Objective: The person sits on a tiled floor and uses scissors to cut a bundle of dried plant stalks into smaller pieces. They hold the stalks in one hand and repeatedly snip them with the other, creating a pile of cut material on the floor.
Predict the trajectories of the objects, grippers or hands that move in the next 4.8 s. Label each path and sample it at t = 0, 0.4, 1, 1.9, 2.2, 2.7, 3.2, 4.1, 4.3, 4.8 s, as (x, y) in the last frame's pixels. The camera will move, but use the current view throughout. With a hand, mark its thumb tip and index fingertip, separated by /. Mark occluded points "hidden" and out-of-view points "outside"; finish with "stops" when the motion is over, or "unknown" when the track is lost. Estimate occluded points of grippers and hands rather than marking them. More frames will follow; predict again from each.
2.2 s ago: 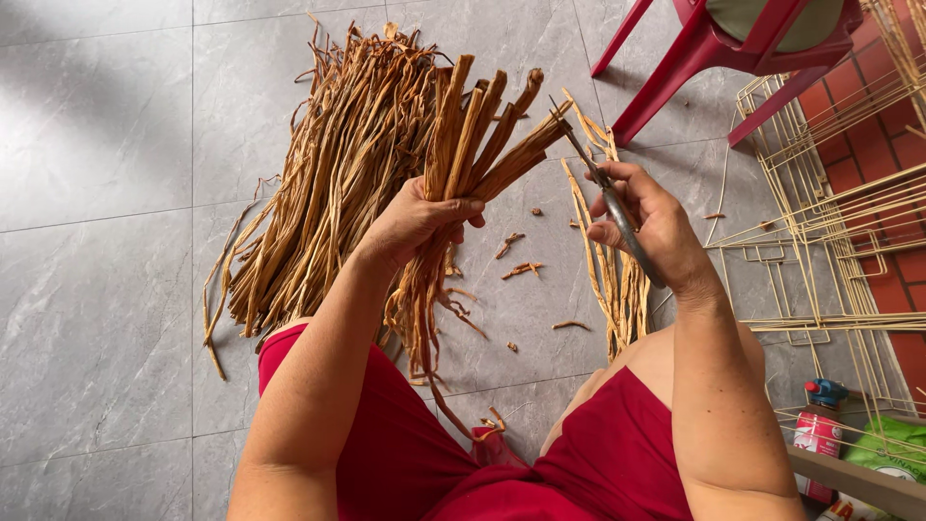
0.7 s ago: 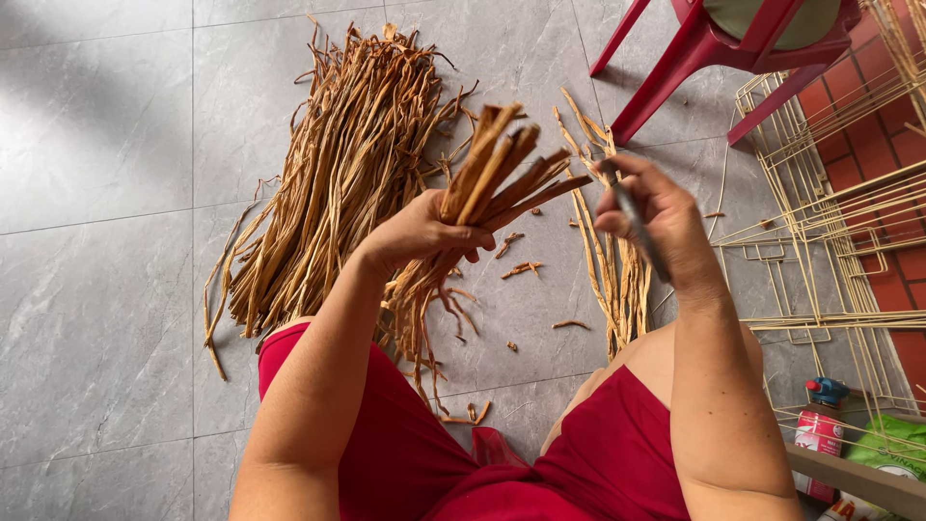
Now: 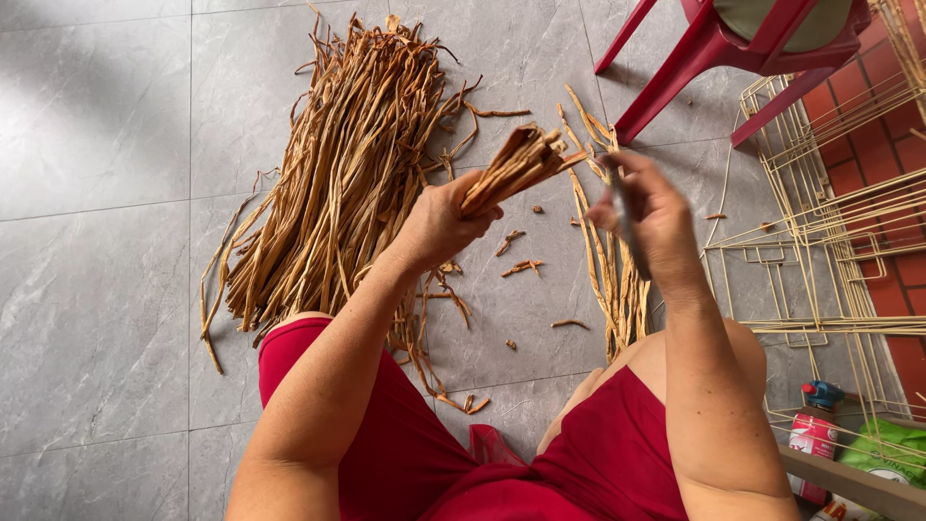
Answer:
metal scissors: (619, 195) (623, 153) (608, 167) (586, 200) (586, 204) (611, 181) (599, 192) (646, 142) (734, 145) (566, 263)
bundle of dried stalks: (456, 217) (497, 235) (489, 244) (465, 230) (465, 228) (460, 225) (468, 233) (554, 217) (585, 181) (439, 186)
left hand: (496, 219)/(495, 194) (537, 241)/(534, 219) (521, 211)/(525, 241) (487, 179)/(509, 173) (495, 186)/(509, 165) (489, 181)/(501, 162) (512, 221)/(504, 226) (554, 244)/(537, 210) (540, 210)/(584, 235) (423, 125)/(431, 112)
right hand: (585, 218)/(602, 164) (563, 194)/(609, 148) (573, 192)/(605, 152) (569, 240)/(584, 196) (562, 244)/(583, 191) (579, 213)/(590, 182) (576, 202)/(582, 174) (586, 172)/(622, 139) (617, 173)/(640, 153) (513, 299)/(517, 257)

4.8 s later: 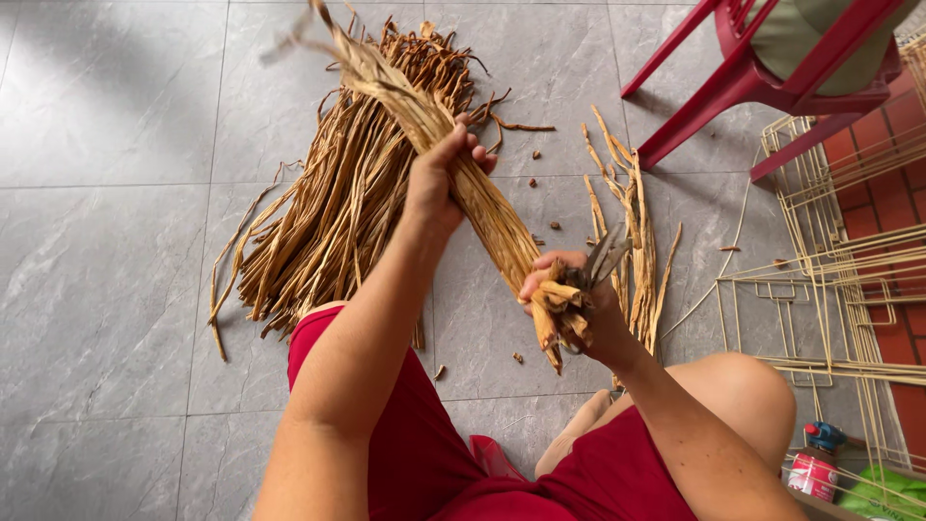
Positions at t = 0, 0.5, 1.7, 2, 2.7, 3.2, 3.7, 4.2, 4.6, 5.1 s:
metal scissors: (590, 275) (558, 371) (591, 253) (586, 254) (647, 225) (673, 222) (643, 211) (675, 207) (659, 209) (635, 220)
bundle of dried stalks: (470, 188) (457, 208) (467, 196) (475, 197) (467, 189) (465, 199) (476, 228) (444, 199) (442, 201) (443, 216)
left hand: (460, 127)/(468, 116) (442, 109)/(456, 99) (513, 178)/(511, 186) (526, 190)/(523, 198) (500, 180)/(503, 189) (502, 204)/(498, 215) (514, 249)/(510, 246) (477, 185)/(483, 182) (461, 190)/(494, 167) (463, 220)/(466, 232)
right hand: (533, 306)/(541, 265) (522, 369)/(517, 348) (578, 289)/(571, 248) (574, 288)/(569, 244) (656, 243)/(623, 212) (673, 244)/(650, 210) (641, 229)/(616, 213) (678, 214)/(647, 205) (666, 224)/(631, 209) (649, 249)/(606, 224)

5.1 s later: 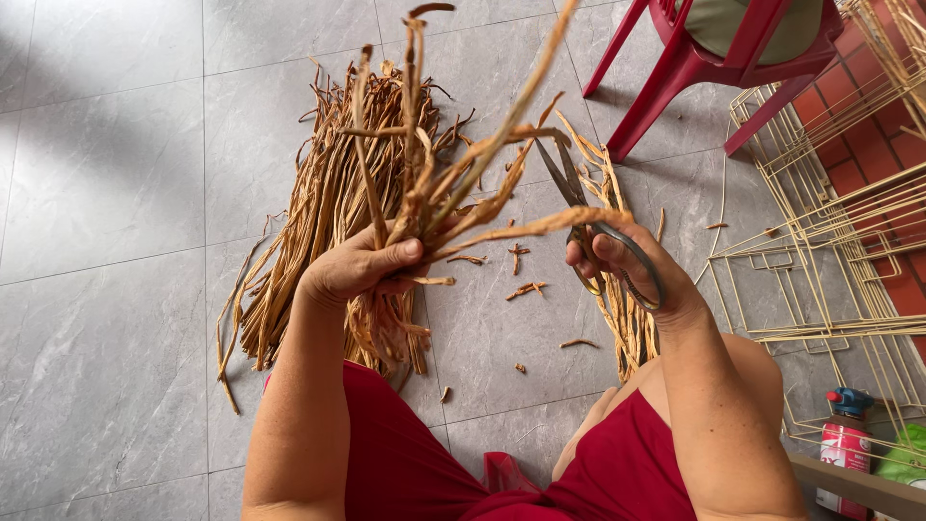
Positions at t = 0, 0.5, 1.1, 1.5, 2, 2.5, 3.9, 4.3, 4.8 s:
metal scissors: (586, 217) (603, 208) (618, 229) (585, 219) (580, 245) (584, 233) (620, 214) (622, 198) (602, 235)
bundle of dried stalks: (401, 243) (398, 245) (383, 238) (413, 248) (421, 238) (439, 255) (443, 261) (458, 273) (428, 253)
left hand: (419, 244)/(428, 254) (420, 245)/(447, 233) (408, 226)/(440, 204) (444, 246)/(456, 247) (462, 238)/(464, 207) (479, 255)/(480, 236) (480, 269)/(469, 258) (486, 291)/(479, 279) (464, 262)/(452, 251)
right hand: (600, 244)/(563, 224) (603, 229)/(582, 216) (624, 241)/(592, 231) (591, 236)/(572, 231) (571, 273)/(562, 250) (567, 259)/(564, 241) (601, 241)/(599, 215) (610, 221)/(600, 202) (588, 273)/(591, 228)

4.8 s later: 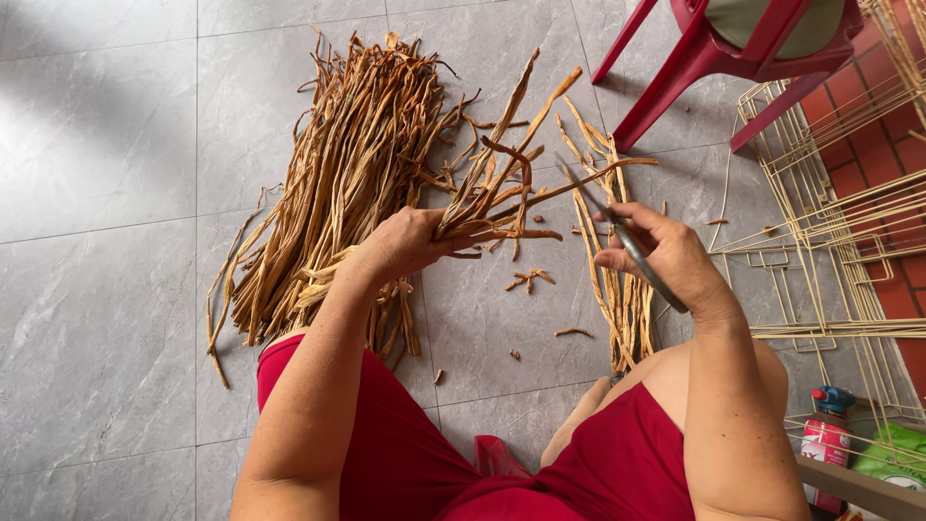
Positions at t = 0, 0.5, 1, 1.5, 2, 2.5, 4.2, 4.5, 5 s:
metal scissors: (613, 224) (577, 220) (627, 189) (549, 248) (541, 251) (574, 218) outside (904, 200) (891, 171)
bundle of dried stalks: (434, 236) (452, 247) (443, 225) (452, 226) (455, 228) (439, 205) hidden (592, 216) (601, 223)
left hand: (471, 246)/(458, 235) (484, 257)/(462, 247) (480, 233)/(476, 225) (490, 235)/(479, 225) (499, 243)/(485, 232) (480, 198)/(477, 199) unknown
right hand: (597, 263)/(602, 217) (563, 260)/(585, 206) (594, 228)/(608, 190) (536, 287)/(552, 247) (530, 287)/(542, 237) (554, 251)/(552, 216) outside (887, 188)/(894, 176) (870, 170)/(876, 150)

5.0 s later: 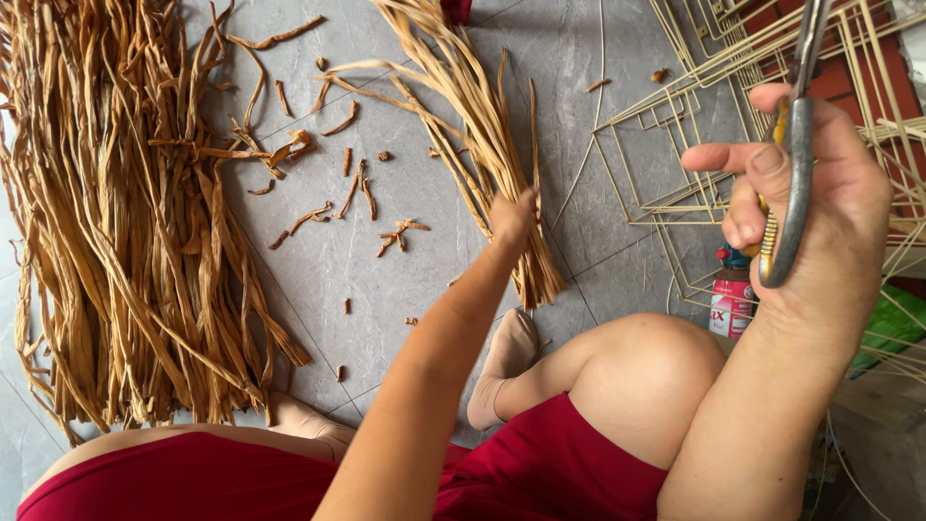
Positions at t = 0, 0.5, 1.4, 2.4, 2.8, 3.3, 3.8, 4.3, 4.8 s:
metal scissors: (793, 137) (728, 129) (419, 223) (469, 183) (451, 199) (455, 219) (448, 218) (361, 286) (312, 302)
bundle of dried stalks: (485, 159) (503, 181) stops
bundle of dried stalks: hidden hidden hidden (178, 302) (160, 298) (17, 310) outside (94, 325) (288, 303)
left hand: (538, 186)/(527, 191) (530, 238)/(528, 214) outside (202, 296)/(160, 303) (182, 307)/(160, 311) (42, 295)/(41, 300) outside (82, 292)/(75, 268) (263, 254)/(273, 240)
right hand: (763, 144)/(771, 94) (689, 147)/(696, 106) (416, 263)/(412, 207) (478, 220)/(467, 171) (462, 241)/(453, 189) (454, 266)/(455, 204) (452, 265)/(451, 207) (359, 326)/(352, 249) (306, 374)/(288, 296)

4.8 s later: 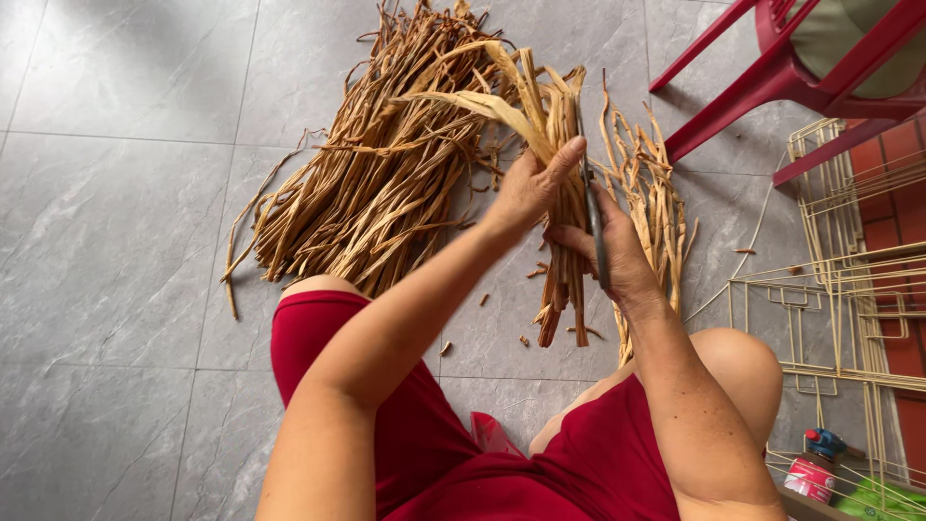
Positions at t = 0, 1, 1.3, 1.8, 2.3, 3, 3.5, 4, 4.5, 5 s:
metal scissors: (589, 188) (665, 206) (663, 181) (647, 178) (759, 175) (683, 230) (628, 214) (670, 190) (687, 180) (662, 217)
bundle of dried stalks: (561, 188) (537, 176) (547, 194) (569, 218) (550, 210) (500, 173) (523, 185) (545, 209) (557, 231) (543, 241)
left hand: (572, 151)/(563, 155) (561, 190)/(561, 172) (579, 197)/(572, 198) (589, 224)/(594, 228) (572, 209)/(584, 213) (522, 162)/(529, 158) (544, 184)/(555, 177) (563, 222)/(584, 204) (580, 248)/(594, 251) (559, 271)/(581, 254)
right hand: (552, 232)/(566, 183) (645, 197)/(626, 193) (622, 208)/(641, 173) (600, 208)/(650, 169) (691, 183)/(741, 161) (671, 224)/(658, 199) (637, 225)/(604, 221) (615, 214)/(640, 189) (643, 206)/(671, 176) (656, 254)/(665, 203)

